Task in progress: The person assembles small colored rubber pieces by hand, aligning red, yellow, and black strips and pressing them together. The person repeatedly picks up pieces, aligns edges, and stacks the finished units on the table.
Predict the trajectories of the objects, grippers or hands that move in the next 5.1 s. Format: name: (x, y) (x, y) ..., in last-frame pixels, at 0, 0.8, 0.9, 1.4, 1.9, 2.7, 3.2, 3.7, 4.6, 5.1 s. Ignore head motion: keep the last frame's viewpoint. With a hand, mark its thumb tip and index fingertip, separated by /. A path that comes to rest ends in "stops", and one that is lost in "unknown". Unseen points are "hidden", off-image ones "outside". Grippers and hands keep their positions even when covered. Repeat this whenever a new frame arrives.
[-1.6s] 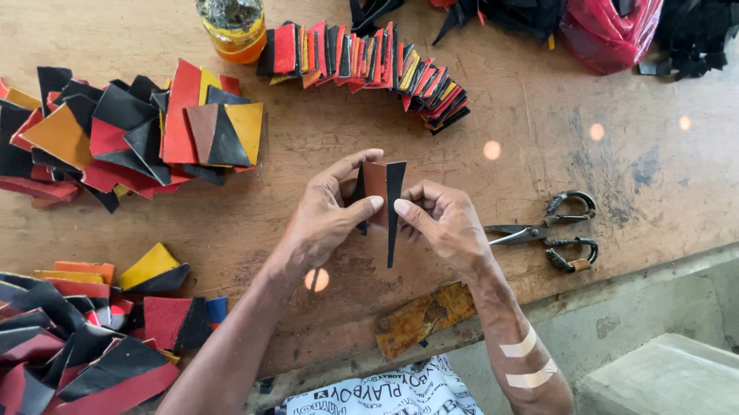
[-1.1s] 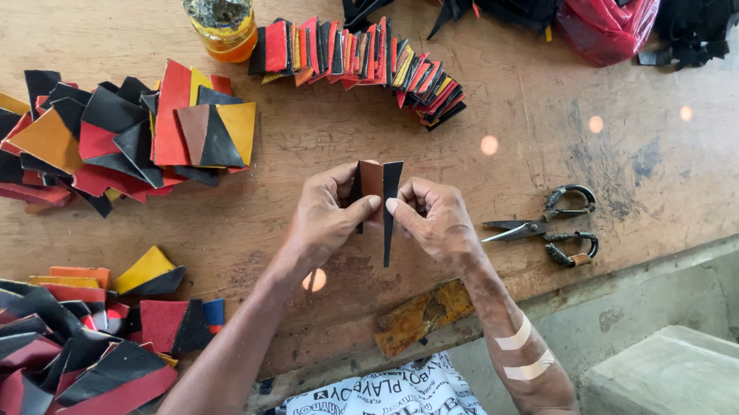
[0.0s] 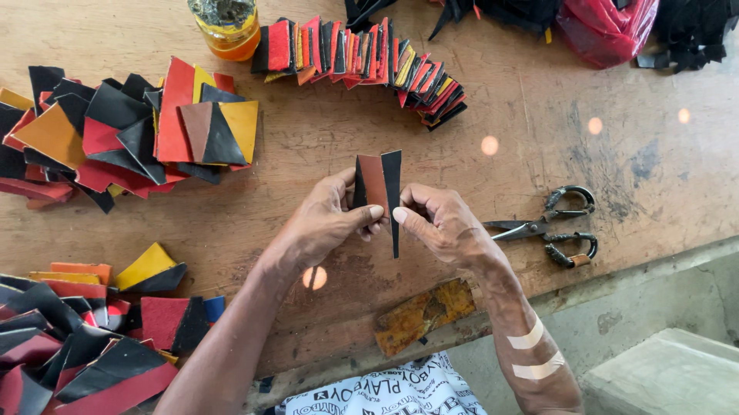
brown and black rubber piece with long black strip: (379, 188) (380, 189) (379, 188) (387, 193) (387, 200) (392, 201) (398, 205) (392, 202) (396, 208) (391, 203)
small orange pressing tool: hidden hidden hidden hidden (470, 210) (449, 216) (436, 219) (407, 215) (404, 193) (399, 193)
left hand: (383, 208)/(385, 188) (383, 204)/(388, 196) (382, 203)/(388, 196) (383, 196)/(393, 199) (383, 186)/(389, 181) (387, 198)/(389, 179) (386, 215)/(378, 177) (390, 217)/(382, 182) (392, 221)/(383, 186) (384, 224)/(378, 188)
right hand: (397, 211)/(406, 218) (398, 204)/(404, 220) (394, 201)/(403, 216) (418, 178)/(410, 191) (401, 182)/(390, 185) (431, 183)/(427, 189) (434, 223)/(437, 220) (390, 204)/(407, 201) (406, 205)/(419, 202) (399, 196)/(412, 192)

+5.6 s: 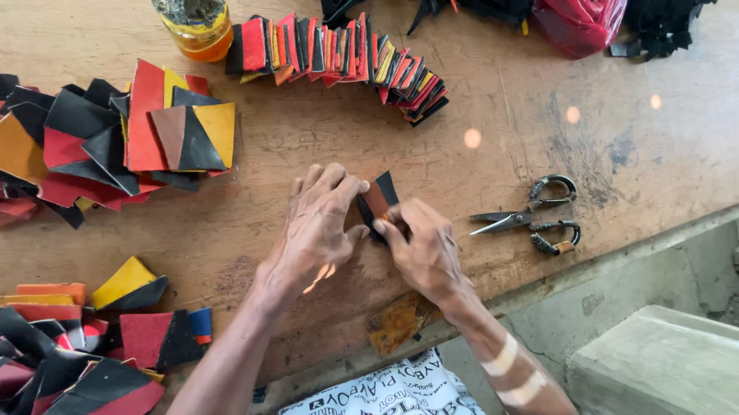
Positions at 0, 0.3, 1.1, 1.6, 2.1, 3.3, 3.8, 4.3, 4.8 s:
brown and black rubber piece with long black strip: (376, 203) (372, 200) (367, 197) (368, 195) (376, 207) (375, 206) (297, 165) (201, 146) (187, 117)
small orange pressing tool: (387, 217) hidden hidden hidden (398, 188) (392, 245) (423, 195) (432, 189) (432, 189)
left hand: (362, 233)/(363, 188) (357, 232)/(361, 192) (359, 235)/(362, 193) (357, 235)/(361, 193) (358, 235)/(360, 186) (369, 212)/(355, 181) (296, 142)/(299, 118) (216, 159)/(201, 99) (215, 146)/(206, 87)
right hand: (378, 223)/(391, 224) (375, 220)/(390, 220) (374, 215)/(386, 213) (373, 215)/(385, 207) (392, 195)/(402, 191) (394, 249)/(404, 246) (428, 184)/(435, 176) (445, 152)/(457, 135) (433, 137)/(451, 113)

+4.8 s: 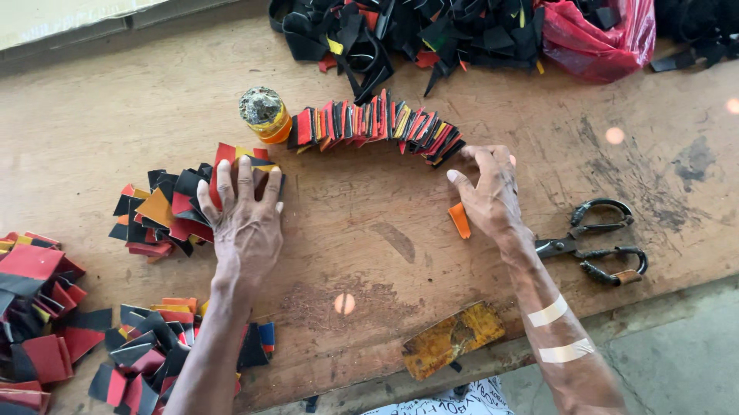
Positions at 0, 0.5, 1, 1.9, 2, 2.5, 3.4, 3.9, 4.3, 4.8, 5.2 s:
yellow and black rubber piece: hidden hidden hidden hidden (444, 132) (485, 141) (385, 206) (375, 218) (375, 218) (374, 219) (372, 227)
short black rubber piece: hidden hidden hidden (451, 129) (451, 126) (499, 127) (401, 256) (405, 222) (402, 220) (399, 220) (397, 227)
left hand: (279, 202)/(273, 166) (430, 172)/(422, 128) (432, 156)/(447, 116) (422, 154)/(438, 113) (428, 155)/(435, 111) (429, 163)/(452, 134) (376, 202)/(379, 194) (377, 218)/(380, 197) (376, 217)/(380, 198) (375, 216)/(380, 198) (379, 217)/(386, 211)
right hand: (453, 175)/(466, 153) (449, 153)/(467, 127) (448, 152)/(468, 123) (440, 147)/(456, 117) (439, 149)/(456, 117) (501, 149)/(506, 132) (411, 257)/(409, 251) (409, 218)/(409, 201) (405, 213)/(407, 200) (402, 213)/(404, 200) (397, 215)/(399, 203)

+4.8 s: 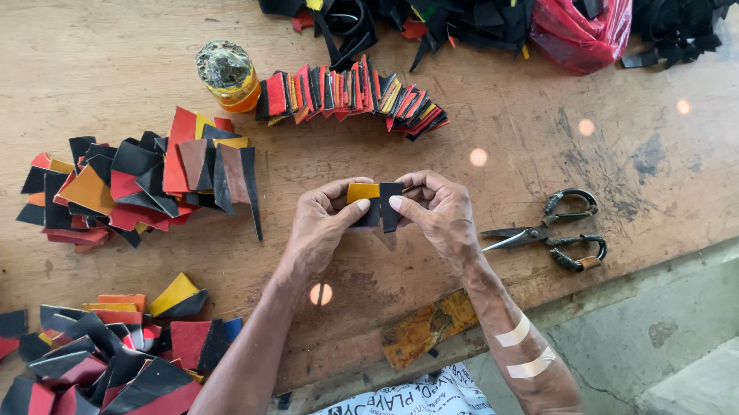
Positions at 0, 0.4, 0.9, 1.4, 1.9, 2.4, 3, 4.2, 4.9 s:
left hand: (365, 201)/(370, 181) (371, 202)/(376, 196) (368, 201)/(376, 197) (370, 209)/(374, 192) (366, 213)/(371, 194) (369, 211)/(371, 193) (370, 217)/(366, 182) (369, 214)/(374, 195) (382, 219)/(382, 195)
right hand: (395, 199)/(396, 185) (390, 201)/(391, 188) (387, 200)/(388, 189) (387, 201)/(385, 190) (386, 209)/(385, 196) (384, 204)/(384, 195) (389, 220)/(388, 211) (383, 217)/(378, 199) (384, 208)/(379, 201)

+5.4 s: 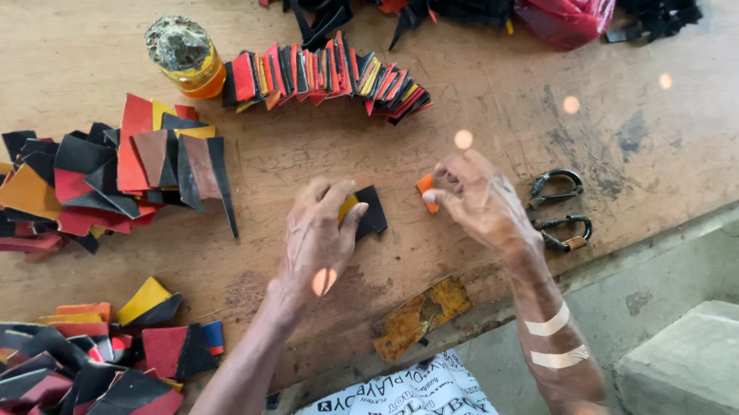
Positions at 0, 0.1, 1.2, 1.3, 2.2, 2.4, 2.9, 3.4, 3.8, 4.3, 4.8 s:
small orange pressing tool: (427, 193) (424, 194) (352, 193) (357, 195) (392, 212) (389, 220) (380, 239) (397, 226) (402, 240) stops
yellow and black rubber piece: (352, 213) (349, 218) (342, 215) (346, 212) (358, 219) (349, 217) (354, 218) (264, 167) (193, 176) stops
short black rubber piece: (373, 209) (366, 202) (366, 202) (366, 202) (366, 202) (353, 191) (364, 195) (279, 172) (223, 173) stops
left hand: (363, 208)/(351, 181) (351, 224)/(341, 188) (350, 245)/(347, 217) (350, 243)/(346, 218) (336, 228)/(337, 212) (336, 228)/(334, 220) (339, 218)/(328, 206) (268, 161)/(261, 152) (347, 305)/(340, 300) (448, 184)/(454, 179) (419, 105)/(420, 91)
right hand: (428, 193)/(437, 182) (420, 200)/(430, 190) (349, 199)/(360, 198) (354, 204)/(366, 205) (386, 202)/(399, 205) (352, 213)/(364, 218) (379, 244)/(391, 243) (396, 224)/(404, 210) (412, 189)/(418, 175) (423, 117)/(419, 112) (426, 105)/(422, 98)

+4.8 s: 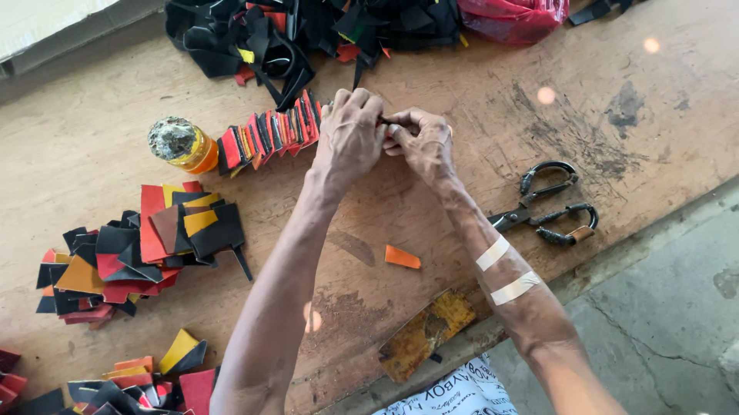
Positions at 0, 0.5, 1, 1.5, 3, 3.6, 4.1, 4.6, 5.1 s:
red and black rubber piece: hidden (405, 133) (349, 235) (313, 217) (317, 224) (319, 227) (313, 226) (318, 232) (318, 235)
red tapered rubber piece: hidden hidden (355, 246) (383, 235) (344, 217) (343, 220) (340, 219) (342, 224) (346, 226)
left hand: (380, 127)/(377, 115) (364, 125)/(367, 124) (342, 223)/(350, 205) (318, 218)/(308, 193) (318, 216)/(314, 203) (320, 216)/(320, 208) (321, 219)/(317, 206) (316, 218)/(326, 213) (319, 222)/(330, 218)
right hand: (391, 125)/(388, 120) (431, 137)/(431, 134) (363, 265)/(346, 238) (375, 239)/(377, 223) (344, 212)/(343, 199) (342, 213)/(342, 201) (337, 215)/(337, 201) (334, 211)/(333, 205) (337, 213)/(332, 209)

